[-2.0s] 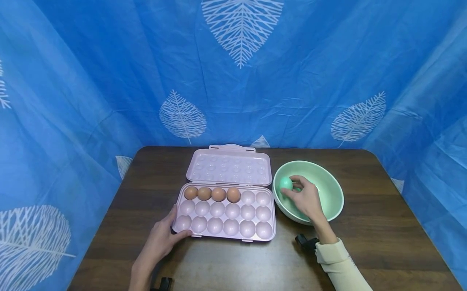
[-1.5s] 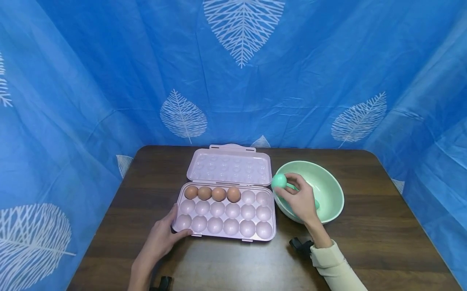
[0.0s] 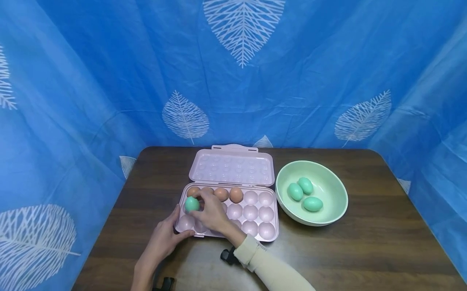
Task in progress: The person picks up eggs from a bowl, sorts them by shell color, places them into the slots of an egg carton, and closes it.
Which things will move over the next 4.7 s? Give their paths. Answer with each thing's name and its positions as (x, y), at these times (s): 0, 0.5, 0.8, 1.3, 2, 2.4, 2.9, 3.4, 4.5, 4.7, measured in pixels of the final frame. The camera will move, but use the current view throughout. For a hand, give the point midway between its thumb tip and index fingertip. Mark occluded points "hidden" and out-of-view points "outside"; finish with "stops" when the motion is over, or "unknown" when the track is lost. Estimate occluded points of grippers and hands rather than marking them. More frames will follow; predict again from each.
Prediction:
right hand: (192, 206) (188, 205) (189, 205) (192, 207) (231, 201) (254, 195) (287, 187) (293, 186) stops

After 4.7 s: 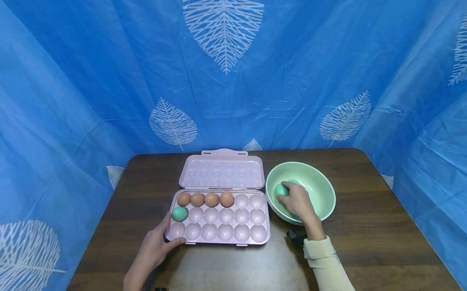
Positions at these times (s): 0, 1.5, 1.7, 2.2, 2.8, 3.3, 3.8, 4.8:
green egg: (282, 191) (253, 188) (239, 193) (210, 207) (193, 212) stops
right hand: (282, 190) (253, 189) (239, 195) (210, 208) (193, 213) (192, 214) (195, 212) (221, 215)

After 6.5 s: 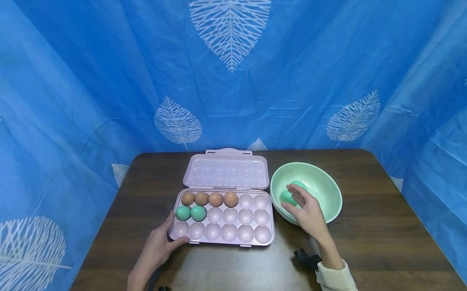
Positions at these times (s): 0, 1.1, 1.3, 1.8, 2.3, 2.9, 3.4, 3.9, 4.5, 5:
green egg: (287, 198) (288, 193) (286, 194) (283, 195) (282, 195) (283, 195) (287, 184) (287, 183) (257, 189) (229, 199)
right hand: (287, 195) (288, 190) (287, 192) (284, 195) (283, 194) (284, 194) (288, 183) (288, 182) (257, 190) (229, 200)

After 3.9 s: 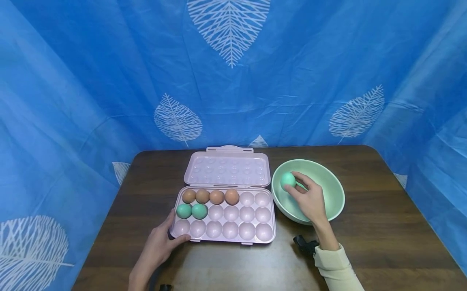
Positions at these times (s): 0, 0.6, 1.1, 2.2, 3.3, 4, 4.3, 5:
green egg: (288, 181) (258, 187) (230, 197) (213, 211) stops
right hand: (289, 180) (258, 188) (229, 198) (212, 212) (228, 204) (264, 191) (279, 187) (298, 178)

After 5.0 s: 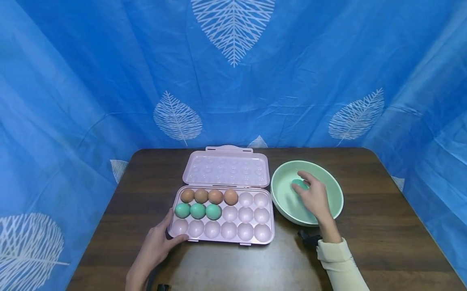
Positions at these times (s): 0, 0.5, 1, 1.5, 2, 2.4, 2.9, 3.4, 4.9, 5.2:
green egg: (299, 186) (296, 187) (294, 189) (292, 185) (293, 180) (291, 178) (261, 190) (235, 203) (229, 212) (229, 212)
right hand: (298, 179) (297, 183) (295, 187) (293, 183) (296, 180) (293, 178) (261, 190) (234, 205) (229, 209) (241, 184)

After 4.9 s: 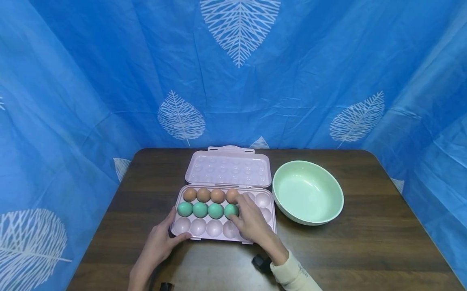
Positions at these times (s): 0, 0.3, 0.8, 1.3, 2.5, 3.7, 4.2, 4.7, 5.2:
pink plastic egg carton with hinged lid: (227, 195) (227, 195) (227, 195) (227, 194) (227, 188) (221, 206) (221, 208) stops
right hand: (231, 208) (244, 183) (254, 155) (258, 156) (264, 149) (261, 206) (255, 224) (249, 231) (249, 229)

